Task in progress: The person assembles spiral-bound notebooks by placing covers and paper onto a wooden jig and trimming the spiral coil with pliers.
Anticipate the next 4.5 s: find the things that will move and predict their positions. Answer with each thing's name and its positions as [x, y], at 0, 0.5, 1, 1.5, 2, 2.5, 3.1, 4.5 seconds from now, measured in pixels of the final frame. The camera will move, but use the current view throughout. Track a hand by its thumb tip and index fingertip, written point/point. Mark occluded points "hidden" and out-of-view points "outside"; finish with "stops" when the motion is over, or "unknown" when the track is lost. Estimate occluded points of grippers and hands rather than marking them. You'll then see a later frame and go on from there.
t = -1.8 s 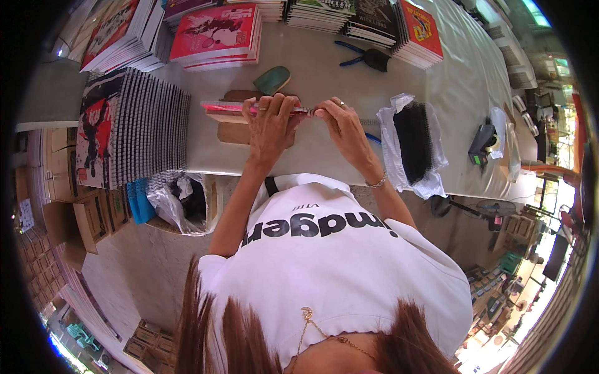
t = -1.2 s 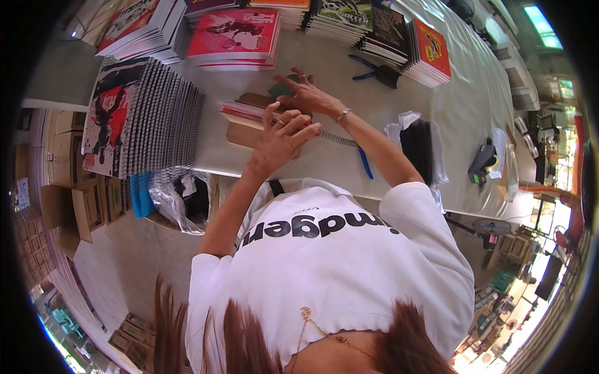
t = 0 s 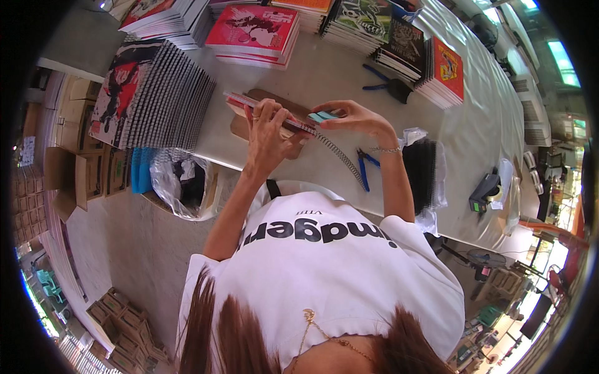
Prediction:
pink tennis-cover notebook: [270, 113] [263, 115] [266, 117] [267, 117] [268, 119] [273, 121] [273, 115] [288, 124]
green rubber pad: [323, 118] [311, 130] [310, 132] [296, 144] [285, 121] [276, 112] [266, 101] [316, 87]
black spiral coil: [333, 148] [327, 154] [328, 152] [330, 160] [314, 146] [303, 136] [293, 127] [300, 122]
left hand: [303, 136]/[292, 121] [296, 139]/[289, 123] [299, 142]/[287, 112] [298, 147]/[282, 109] [288, 137]/[267, 102] [268, 120]/[244, 98] [265, 115]/[241, 94] [263, 124]/[260, 114]
right hand: [327, 135]/[316, 121] [319, 151]/[302, 125] [317, 146]/[304, 127] [303, 157]/[286, 132] [290, 140]/[274, 119] [277, 118]/[269, 104] [266, 115]/[256, 101] [357, 170]/[373, 157]

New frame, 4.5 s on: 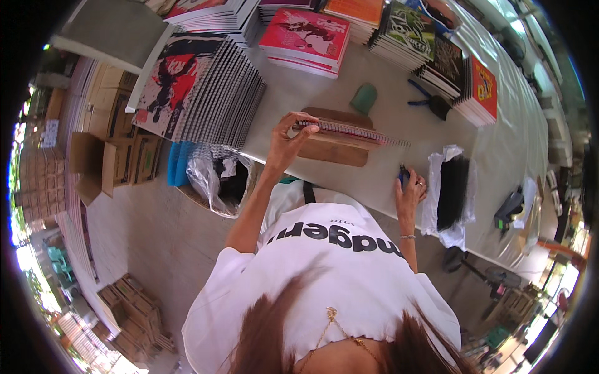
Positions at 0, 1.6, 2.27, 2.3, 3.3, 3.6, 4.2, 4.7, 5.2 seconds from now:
pink tennis-cover notebook: [341, 133] [342, 128] [176, 76] [179, 73] [193, 76] [194, 75] [174, 78] stops
pink tennis-cover notebook: [305, 35] [305, 35] [305, 35] [305, 35] [308, 31] [312, 34] [404, 95] [344, 131] [315, 116]
black spiral coil: [352, 132] [352, 126] [144, 62] [145, 59] [157, 66] [159, 64] hidden hidden hidden
left hand: [316, 130]/[314, 120] [309, 125]/[317, 113] [125, 101]/[126, 96] [127, 101]/[129, 96] [138, 107]/[138, 105] [138, 108]/[139, 107] [228, 119]/[231, 110] [305, 132]/[289, 102] [295, 120]/[282, 88]
right hand: [396, 181]/[412, 169] [409, 153]/[413, 145] [401, 135]/[404, 130] [402, 134]/[404, 129] [332, 38]/[348, 39] [337, 42]/[343, 41] [411, 120]/[423, 107] [375, 146]/[380, 134] [463, 177]/[472, 175]

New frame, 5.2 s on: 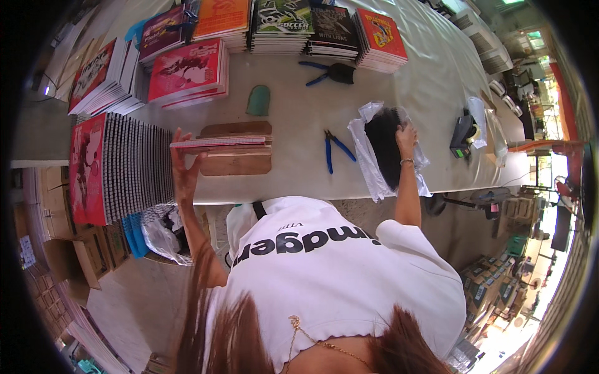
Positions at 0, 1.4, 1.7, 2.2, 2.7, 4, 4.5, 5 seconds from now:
green rubber pad: [258, 100] [258, 100] [258, 100] [258, 100] [258, 100] [268, 133] [257, 139] [250, 154]
black spiral coil: hidden [303, 135] [302, 136] [297, 137] [302, 160] [288, 149] [285, 163] [283, 159]
left hand: [205, 155]/[182, 131] [271, 143]/[259, 136] [272, 142]/[259, 134] [267, 144]/[259, 131] [264, 157]/[270, 144] [253, 150]/[237, 142] [249, 156]/[237, 144] [258, 156]/[227, 132]
right hand: [399, 126]/[408, 120] [281, 140]/[278, 130] [281, 140]/[279, 134] [279, 142]/[279, 135] [276, 123]/[271, 112] [275, 143]/[260, 131] [273, 156]/[253, 142] [263, 156]/[244, 145]

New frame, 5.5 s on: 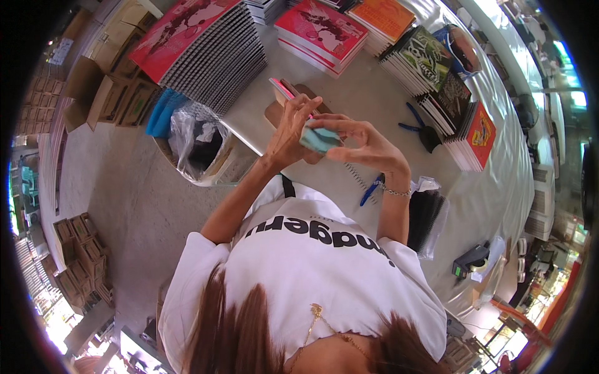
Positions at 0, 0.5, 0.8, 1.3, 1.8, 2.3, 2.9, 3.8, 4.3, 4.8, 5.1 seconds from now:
pink tennis-cover notebook: [301, 114] [304, 116] [310, 118] [309, 115] [308, 113] [311, 110] [321, 128] stops
green rubber pad: [320, 139] [314, 115] [316, 105] [303, 113] [294, 94] [292, 83] [370, 113] stops
blue-handled cutting pliers: [375, 187] [375, 187] [375, 187] [375, 187] [375, 187] [375, 187] [379, 184] [367, 186] [313, 147] [307, 144] [308, 141]
black spiral coil: [346, 165] [339, 151] [333, 143] [329, 140] [321, 125] [319, 116] [332, 126] [340, 125] stops
left hand: [323, 146]/[316, 99] [302, 114]/[289, 87] [302, 116]/[290, 90] [292, 103]/[285, 81] [283, 97]/[284, 81] [285, 90]/[288, 76] [296, 117]/[292, 109] [297, 112]/[300, 104] [295, 116]/[301, 108] stops
right hand: [327, 149]/[316, 120] [322, 135]/[311, 112] [319, 127]/[313, 109] [314, 122]/[301, 103] [297, 106]/[295, 87] [304, 87]/[303, 81] [362, 189]/[387, 183] [372, 183]/[374, 185] [334, 159]/[350, 154] [330, 158]/[351, 153] [325, 157]/[347, 152]

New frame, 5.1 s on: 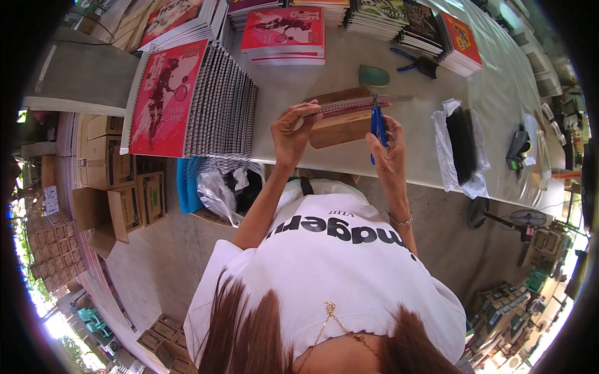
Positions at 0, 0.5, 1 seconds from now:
blue-handled cutting pliers: [378, 122] [370, 124] [366, 126]
right hand: [367, 134]/[380, 119] [360, 139]/[375, 121] [356, 143]/[373, 123]

